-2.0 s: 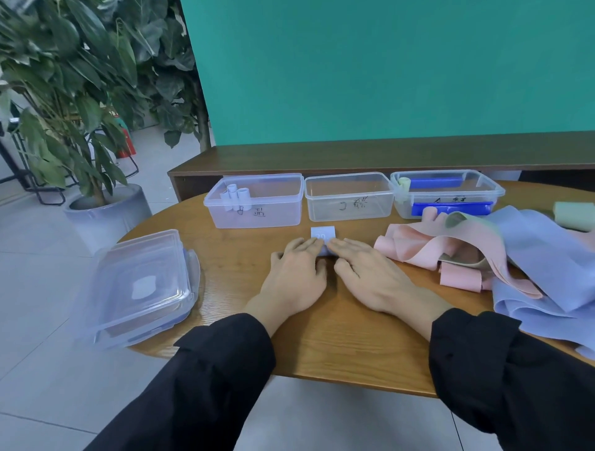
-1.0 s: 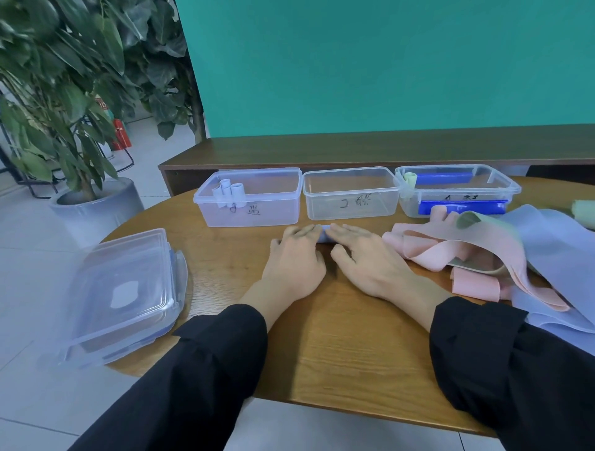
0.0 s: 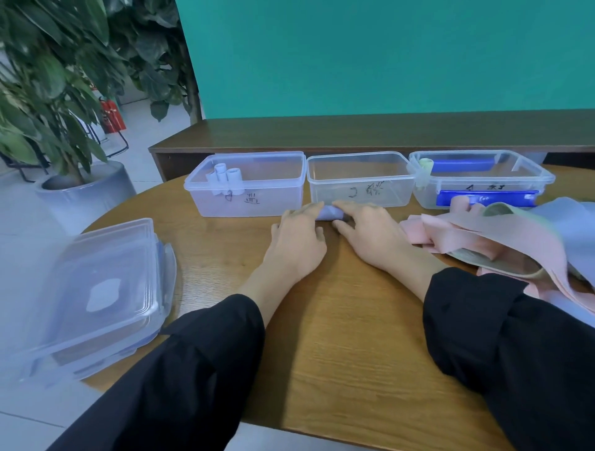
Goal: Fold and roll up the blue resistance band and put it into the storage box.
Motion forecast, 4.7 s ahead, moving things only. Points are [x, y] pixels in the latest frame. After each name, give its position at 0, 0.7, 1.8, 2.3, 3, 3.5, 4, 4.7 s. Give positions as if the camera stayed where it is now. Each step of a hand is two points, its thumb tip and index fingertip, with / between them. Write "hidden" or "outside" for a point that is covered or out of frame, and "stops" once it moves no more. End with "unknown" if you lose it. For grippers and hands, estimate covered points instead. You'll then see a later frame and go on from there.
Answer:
blue resistance band: [329, 213] [320, 216] [241, 172] [257, 167] [249, 178] stops
left hand: [316, 226]/[329, 204] [313, 217]/[315, 205] [217, 192]/[220, 189] [213, 197]/[206, 186] [219, 199]/[214, 191] [223, 195]/[215, 186] [230, 193]/[220, 186] [246, 202]/[238, 193]
right hand: [340, 221]/[333, 218] [332, 215]/[324, 201] [257, 168]/[260, 163] [261, 161]/[268, 155] [252, 174]/[251, 166] [250, 173]/[253, 166] [250, 175]/[252, 164] [276, 169]/[280, 164]

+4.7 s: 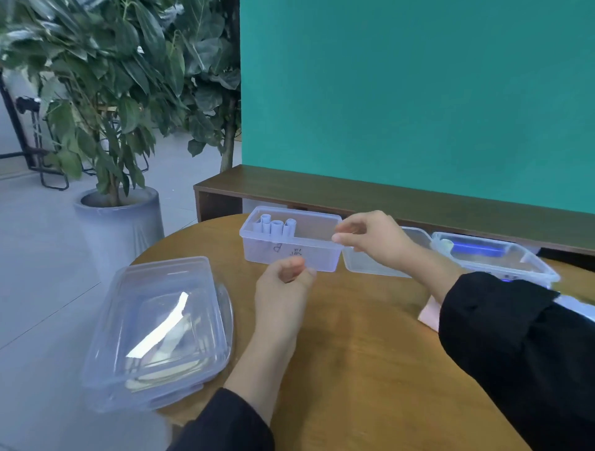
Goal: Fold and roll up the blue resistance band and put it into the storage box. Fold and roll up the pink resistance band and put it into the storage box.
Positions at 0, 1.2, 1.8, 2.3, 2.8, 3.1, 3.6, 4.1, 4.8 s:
pink resistance band: hidden [558, 338] [449, 357] [444, 376] [489, 379] outside outside outside [387, 398]
left hand: [314, 266]/[306, 256] [445, 330]/[444, 315] [444, 301]/[447, 284] [420, 300]/[419, 276] [471, 280]/[476, 241] [505, 303]/[523, 268] outside/[533, 296] [471, 292]/[467, 275] [369, 300]/[372, 295]
right hand: [333, 237]/[335, 232] [467, 322]/[469, 336] [479, 306]/[432, 292] [476, 312]/[469, 340] [554, 300]/[535, 287] outside outside [534, 329]/[501, 308] [399, 300]/[392, 301]

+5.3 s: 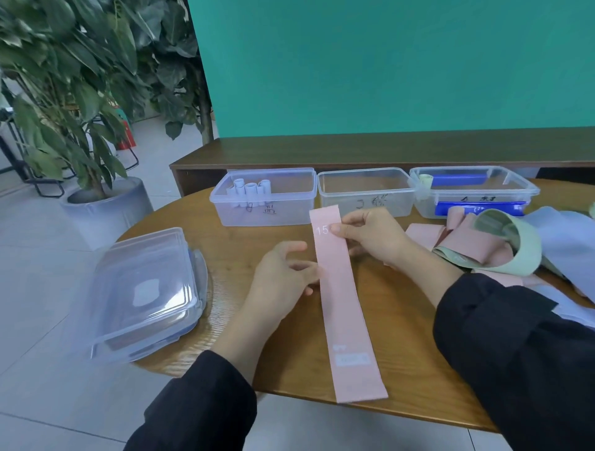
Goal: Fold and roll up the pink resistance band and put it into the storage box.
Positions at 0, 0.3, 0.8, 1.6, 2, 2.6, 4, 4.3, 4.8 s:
left hand: [320, 264]/[305, 240] [317, 273]/[310, 249] [336, 318]/[342, 307] [344, 389]/[338, 382] [343, 372]/[331, 374] [340, 373]/[342, 373] [349, 375]/[351, 354] [348, 376]/[346, 343] [353, 370]/[342, 329]
right hand: [334, 225]/[334, 231] [342, 233]/[350, 224] [366, 301]/[360, 294] [376, 390]/[378, 386] [369, 377]/[379, 378] [372, 393]/[366, 380] [365, 358]/[364, 361] [365, 348]/[363, 348] [370, 363]/[353, 346]

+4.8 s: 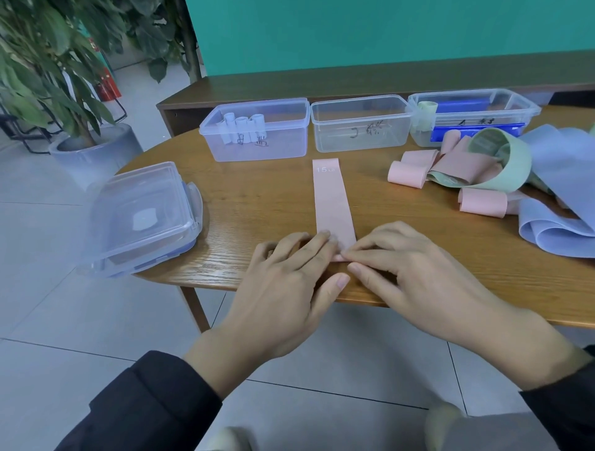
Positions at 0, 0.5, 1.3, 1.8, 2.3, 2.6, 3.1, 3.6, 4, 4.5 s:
pink resistance band: [333, 214] [334, 210] [331, 201] [332, 196] [330, 194] [330, 192] [330, 189] [329, 184] stops
left hand: [339, 270]/[332, 242] [344, 280]/[330, 248] [354, 257]/[333, 220] [354, 253]/[336, 221] [342, 239]/[337, 213] [342, 239]/[339, 216] [325, 230]/[336, 206] [324, 214]/[337, 202] [327, 213]/[332, 192] [313, 209]/[322, 196]
right hand: [355, 263]/[341, 254] [355, 265]/[339, 248] [356, 254]/[333, 233] [352, 239]/[335, 216] [355, 243]/[335, 212] [350, 237]/[337, 205] [349, 229]/[336, 198] [346, 223]/[335, 191] [342, 221]/[332, 189] [345, 196]/[335, 191]

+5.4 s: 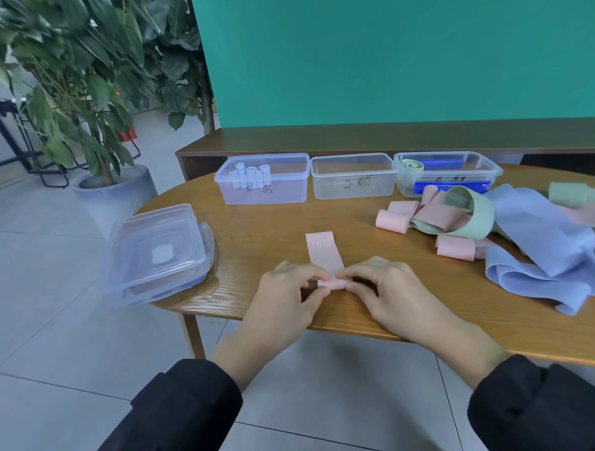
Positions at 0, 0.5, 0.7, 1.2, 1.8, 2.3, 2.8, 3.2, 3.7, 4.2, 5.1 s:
pink resistance band: [328, 267] [327, 262] [325, 260] [323, 254] [321, 248] [320, 242] [320, 237] [316, 232] [314, 228] [305, 230] [317, 169]
left hand: [326, 288]/[330, 279] [326, 278]/[326, 269] [328, 272]/[328, 268] [319, 273]/[325, 262] [321, 265]/[323, 251] [312, 254]/[324, 242] [312, 249]/[324, 231] [315, 245]/[306, 216] [305, 241]/[302, 216] [302, 235]/[303, 222] [313, 199]/[298, 175]
right hand: [346, 283]/[335, 275] [348, 276]/[333, 268] [343, 279]/[332, 274] [335, 281]/[326, 258] [332, 267]/[324, 236] [332, 261]/[320, 230] [332, 252]/[319, 226] [329, 248]/[308, 230] [325, 228]/[314, 222] [314, 233]/[310, 217] [332, 163]/[329, 155]

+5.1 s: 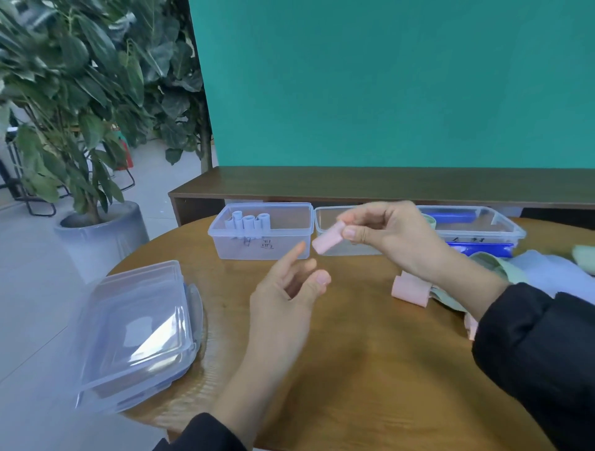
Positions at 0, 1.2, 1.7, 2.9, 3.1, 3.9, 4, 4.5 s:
pink resistance band: [329, 238] [322, 222] [322, 221] [324, 228] stops
pink resistance band: [412, 288] [412, 288] [412, 288] [412, 288] [411, 289] [418, 311] [416, 304] [409, 306]
left hand: [324, 274]/[307, 244] [311, 258]/[301, 242] [314, 260]/[304, 243] [335, 291]/[325, 272] [356, 309]/[346, 287] [365, 320]/[356, 297] [369, 325]/[359, 297] [375, 332]/[362, 293]
right hand: [346, 231]/[342, 221] [322, 218]/[325, 212] [322, 217]/[322, 211] [382, 251]/[383, 248] [401, 284]/[403, 270] [439, 292]/[414, 306] [440, 294]/[418, 307] [432, 290]/[399, 310]

